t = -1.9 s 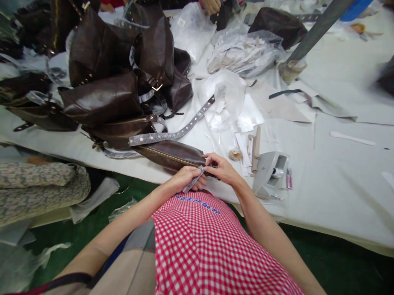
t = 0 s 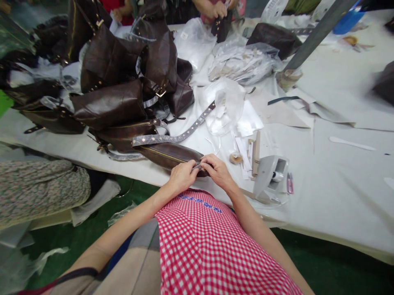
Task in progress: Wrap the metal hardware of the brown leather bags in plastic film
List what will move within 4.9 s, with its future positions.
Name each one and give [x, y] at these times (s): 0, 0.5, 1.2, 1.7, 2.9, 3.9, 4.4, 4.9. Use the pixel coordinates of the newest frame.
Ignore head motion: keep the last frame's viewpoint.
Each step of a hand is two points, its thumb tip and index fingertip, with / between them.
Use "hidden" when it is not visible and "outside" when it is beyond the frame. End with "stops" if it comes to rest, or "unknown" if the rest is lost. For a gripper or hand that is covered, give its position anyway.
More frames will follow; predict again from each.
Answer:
narrow plastic zipper-pull sleeve: [197, 166] [196, 167] [199, 168] [199, 171] [206, 166] [209, 165] [207, 167] [206, 169]
left hand: [197, 168]/[197, 173] [197, 169]/[195, 172] [199, 170]/[198, 175] [203, 172]/[199, 174] [210, 166]/[205, 171] [211, 163]/[207, 169] [204, 168]/[204, 172] [202, 169]/[201, 173]
right hand: [203, 164]/[202, 168] [202, 164]/[201, 168] [206, 169]/[202, 170] [206, 175]/[201, 173] [284, 186]/[278, 186] unknown

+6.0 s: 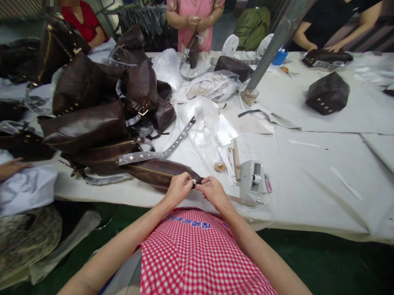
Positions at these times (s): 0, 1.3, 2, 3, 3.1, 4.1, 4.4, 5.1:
narrow plastic zipper-pull sleeve: [193, 183] [205, 179] [202, 187] [192, 190] [193, 189] [198, 178] [189, 181] [186, 189]
left hand: [191, 181]/[191, 184] [187, 171]/[190, 173] [194, 173]/[197, 176] [193, 180]/[199, 182] [193, 180]/[199, 183] [195, 178]/[195, 176] [190, 180]/[193, 177] [180, 198]/[181, 196]
right hand: [197, 187]/[202, 183] [199, 175]/[198, 177] [197, 182]/[194, 179] [200, 184]/[195, 183] [200, 184]/[197, 182] [199, 177]/[198, 177] [196, 180]/[193, 180] [197, 184]/[191, 178]

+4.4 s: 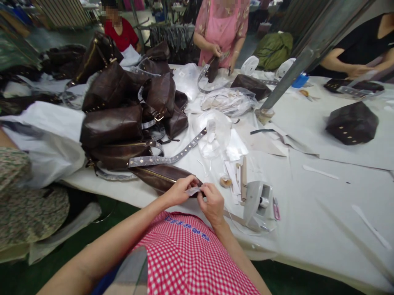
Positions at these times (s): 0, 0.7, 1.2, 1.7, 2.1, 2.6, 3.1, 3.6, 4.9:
brown leather bag: [164, 178] [169, 180] [173, 181] [171, 180] [171, 176] [160, 169] [161, 170] [167, 172] [164, 171]
narrow plastic zipper-pull sleeve: [193, 191] [189, 198] [190, 197] [190, 197] [190, 197] [196, 188] [196, 187] hidden hidden
left hand: [195, 190]/[198, 188] [183, 206]/[183, 205] [144, 174]/[146, 175] [149, 164]/[153, 157] [154, 168]/[159, 166] [183, 193]/[188, 197] [200, 193]/[198, 201] [214, 193]/[210, 194] [198, 192]/[208, 185]
right hand: [201, 191]/[198, 191] [201, 196]/[197, 188] [217, 185]/[214, 183] [217, 193]/[207, 200] [219, 182]/[223, 180] [226, 186]/[230, 182] [230, 195]/[235, 188] [208, 212]/[215, 194] [209, 226]/[209, 219]

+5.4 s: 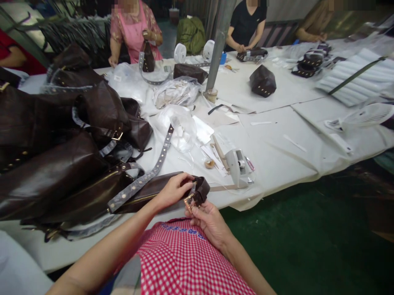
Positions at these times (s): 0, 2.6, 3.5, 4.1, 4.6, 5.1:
brown leather bag: [154, 190] hidden hidden hidden [160, 196] [156, 203]
clear plastic film sheet: hidden [202, 132] [205, 135] [210, 127] [163, 178] [179, 219]
left hand: [192, 185]/[195, 183] [205, 141]/[201, 134] [206, 149]/[209, 145] [209, 135]/[208, 135] [164, 175]/[164, 176] [177, 216]/[175, 224]

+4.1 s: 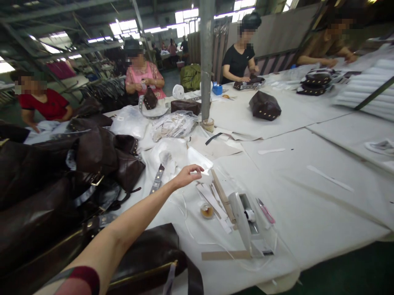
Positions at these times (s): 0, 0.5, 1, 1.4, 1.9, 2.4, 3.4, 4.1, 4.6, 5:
brown leather bag: hidden [111, 291] outside outside [145, 286] [141, 283] outside outside outside outside
clear plastic film sheet: [199, 166] [87, 287] outside outside outside outside outside outside outside outside
left hand: [200, 177]/[199, 177] [90, 278]/[99, 273] outside [176, 259]/[183, 254] [201, 217]/[208, 215] [196, 208]/[196, 208] outside outside outside outside

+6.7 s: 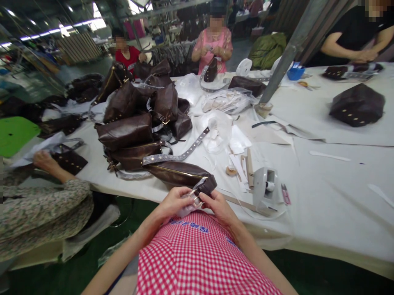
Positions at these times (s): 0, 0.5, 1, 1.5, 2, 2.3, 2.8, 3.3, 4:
clear plastic film sheet: [188, 206] [189, 205] [193, 204] [193, 201] [192, 201] [193, 201] [194, 200] [195, 200] [198, 196]
left hand: [195, 201]/[196, 198] [196, 200]/[196, 191] [197, 200]/[200, 184] [198, 201]/[196, 184] [193, 197]/[196, 199] [196, 197]/[198, 198] [197, 197]/[201, 193] [198, 205]/[201, 195] [200, 206]/[201, 184]
right hand: [202, 191]/[197, 194] [207, 187]/[203, 190] [205, 187]/[202, 188] [206, 188]/[203, 186] stops

